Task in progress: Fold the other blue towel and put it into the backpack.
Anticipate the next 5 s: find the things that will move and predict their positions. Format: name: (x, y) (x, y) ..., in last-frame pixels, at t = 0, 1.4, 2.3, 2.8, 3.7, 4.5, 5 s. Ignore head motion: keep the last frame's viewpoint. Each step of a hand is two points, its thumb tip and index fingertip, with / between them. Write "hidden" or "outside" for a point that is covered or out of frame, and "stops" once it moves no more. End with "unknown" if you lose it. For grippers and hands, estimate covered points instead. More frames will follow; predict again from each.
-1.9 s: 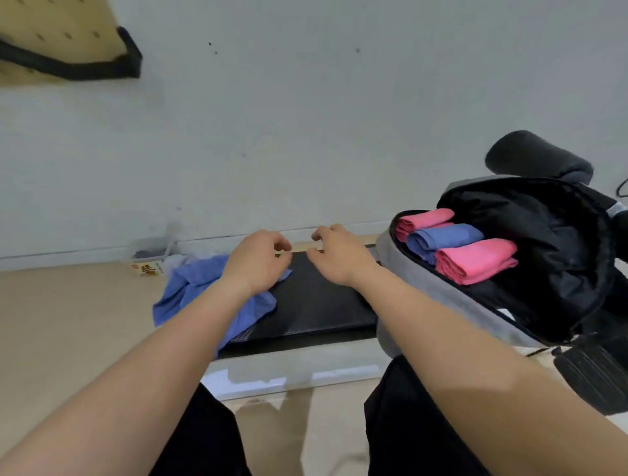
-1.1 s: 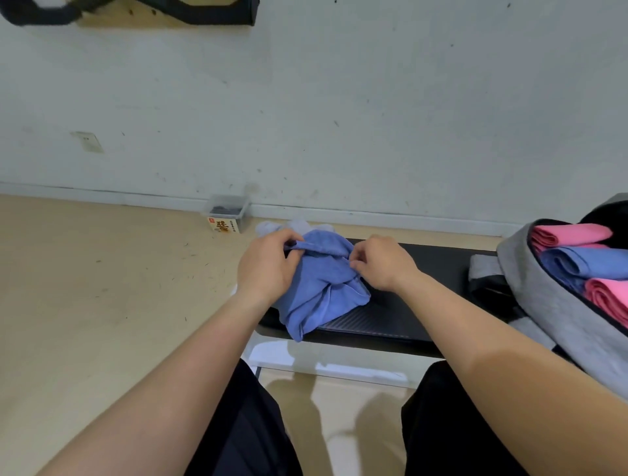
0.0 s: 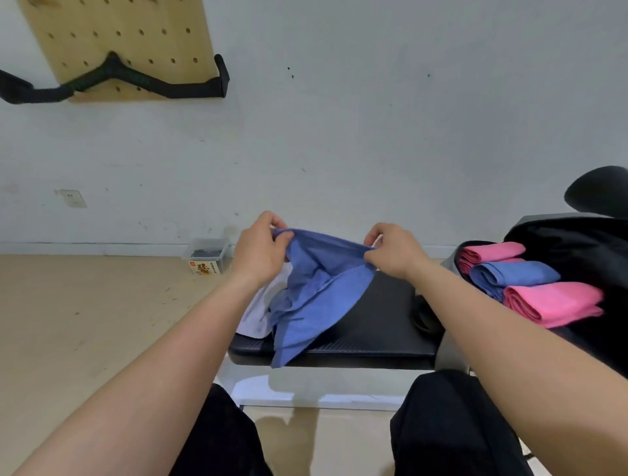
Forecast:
blue towel: (316, 285) (360, 279) (355, 244) (356, 289) (354, 286) (345, 295) (341, 296)
left hand: (287, 230)/(283, 234) (339, 208)/(340, 199) (276, 164)/(283, 159) (304, 252)/(299, 258) (313, 256)/(309, 259) (332, 286)/(343, 281) (339, 282)/(343, 282)
right hand: (373, 256)/(367, 247) (376, 232)/(367, 225) (415, 168)/(421, 177) (378, 249)/(385, 261) (402, 278)/(409, 282) (348, 286)/(350, 285) (346, 286)/(342, 286)

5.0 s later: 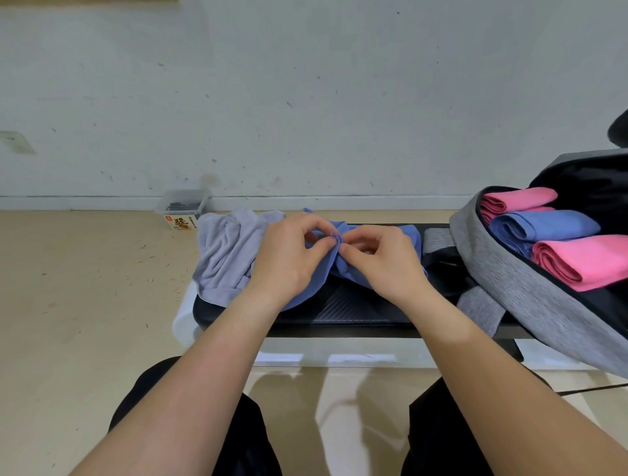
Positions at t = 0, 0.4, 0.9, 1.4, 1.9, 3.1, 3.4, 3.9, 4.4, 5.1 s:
blue towel: (334, 260) (335, 264) (334, 269) (364, 237) (358, 235) (347, 171) (356, 156) (352, 198) (356, 231) (347, 240)
left hand: (332, 239)/(337, 239) (334, 245)/(334, 243) (334, 250)/(337, 250) (333, 194)/(335, 193) (249, 226)/(252, 219) (199, 88)/(206, 75) (191, 40)/(208, 44) (184, 41)/(203, 43) (213, 105)/(222, 104) (259, 176)/(269, 172)
right hand: (341, 245)/(335, 244) (335, 249)/(333, 249) (353, 244)/(346, 248) (397, 129)/(390, 133) (429, 107)/(424, 114) (519, 35)/(507, 45) (551, 33)/(532, 43) (546, 56)/(527, 62) (502, 96)/(490, 106) (435, 164)/(430, 172)

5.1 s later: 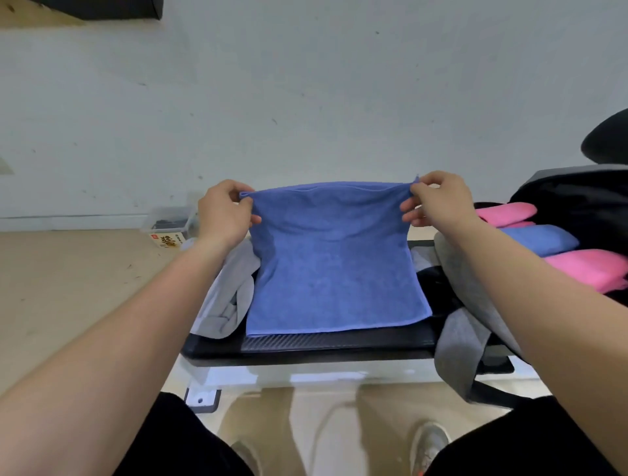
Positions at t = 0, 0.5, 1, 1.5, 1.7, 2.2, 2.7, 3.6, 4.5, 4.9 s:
blue towel: (334, 263) (335, 290) (336, 291) (328, 292) (337, 309) (340, 327) (339, 323) stops
left hand: (243, 201)/(252, 197) (256, 291)/(251, 290) (261, 321)/(262, 313) (259, 309)/(253, 295) (266, 329)/(260, 313) (263, 329)/(242, 342) (260, 316)/(255, 300) (244, 279)/(259, 279) (248, 272)/(246, 273) (263, 278)/(257, 280)
right hand: (417, 186)/(412, 193) (424, 293)/(422, 289) (429, 303)/(426, 302) (329, 294)/(328, 260) (333, 316)/(331, 279) (346, 328)/(342, 289) (338, 337)/(334, 292) (297, 344)/(285, 302) (298, 346)/(285, 306) (336, 334)/(328, 290)

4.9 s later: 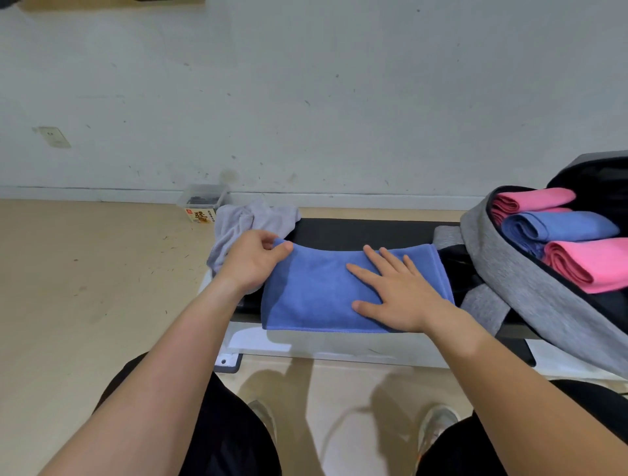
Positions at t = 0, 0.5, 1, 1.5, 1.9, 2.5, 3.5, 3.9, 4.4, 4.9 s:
blue towel: (355, 288) (335, 275) (366, 286) (375, 285) (361, 281) (361, 305) (356, 267) (355, 267) (362, 280) (367, 282)
left hand: (289, 244)/(283, 246) (290, 223)/(283, 211) (373, 241)/(366, 236) (368, 243)/(373, 239) (357, 275)/(348, 247) (334, 272)/(325, 277) (334, 236)/(330, 229) (331, 242)/(328, 236) (331, 292)/(334, 285) (353, 258)/(353, 250)
right hand: (354, 300)/(349, 261) (332, 302)/(335, 257) (412, 286)/(408, 269) (429, 263)/(413, 250) (369, 278)/(375, 245) (380, 267)/(385, 261) (382, 249)/(387, 237) (383, 228)/(385, 235) (377, 274)/(392, 268) (380, 276)/(380, 266)

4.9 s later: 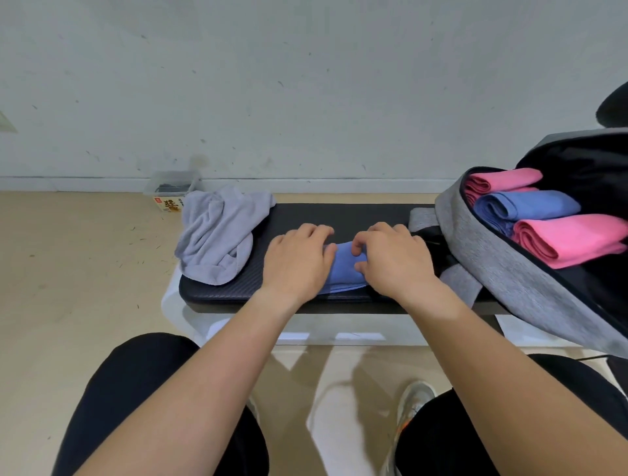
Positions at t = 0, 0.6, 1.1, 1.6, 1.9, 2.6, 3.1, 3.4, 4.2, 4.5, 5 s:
blue towel: (344, 267) (332, 270) (358, 275) (538, 229) (537, 260) (558, 266) (573, 267) (551, 272) (592, 277) stops
left hand: (330, 243)/(329, 235) (324, 253)/(323, 238) (362, 285)/(347, 260) (570, 228)/(561, 202) (563, 254)/(557, 232) (530, 278)/(517, 277) (536, 281)/(519, 287) (564, 269)/(533, 277) (554, 236)/(515, 252) (496, 198)/(464, 214) (435, 189)/(437, 186)
right hand: (357, 260)/(356, 250) (342, 253)/(339, 238) (375, 295)/(376, 264) outside outside/(612, 238) (538, 267)/(560, 256) (558, 274)/(591, 287) (613, 286)/(605, 289) (587, 235)/(575, 219) (503, 221)/(506, 195) (450, 165)/(444, 155)

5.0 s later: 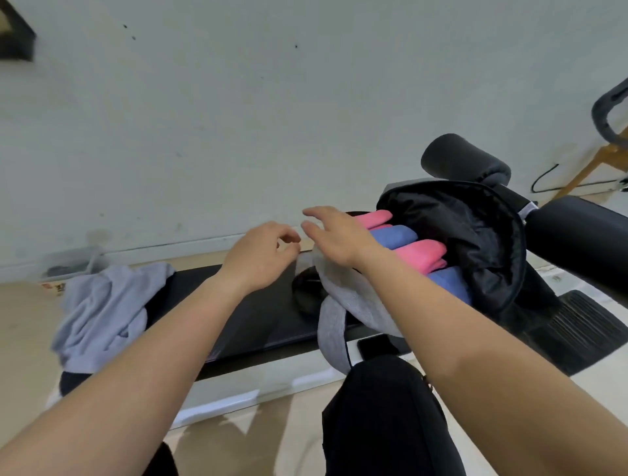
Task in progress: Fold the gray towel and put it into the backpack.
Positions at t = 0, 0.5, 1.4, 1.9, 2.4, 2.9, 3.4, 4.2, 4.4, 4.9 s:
gray towel: (106, 314) (127, 312) (221, 302) (215, 294) (216, 247) (198, 278) (211, 275) (206, 273) (216, 287) (223, 299)
left hand: (296, 242)/(300, 239) (99, 309)/(86, 288) (200, 335)/(196, 323) (193, 322)/(185, 321) (85, 218)/(96, 231) (106, 190)/(111, 204) (155, 189)/(156, 201) (75, 186)/(79, 201) (120, 214)/(120, 228) (196, 261)/(187, 270)
right hand: (304, 222)/(304, 214) (127, 298)/(126, 275) (229, 321)/(227, 310) (228, 299)/(215, 306) (218, 181)/(231, 190) (212, 190)/(231, 197) (194, 222)/(215, 216) (246, 255)/(256, 242) (234, 242)/(248, 254) (245, 265)/(221, 247)

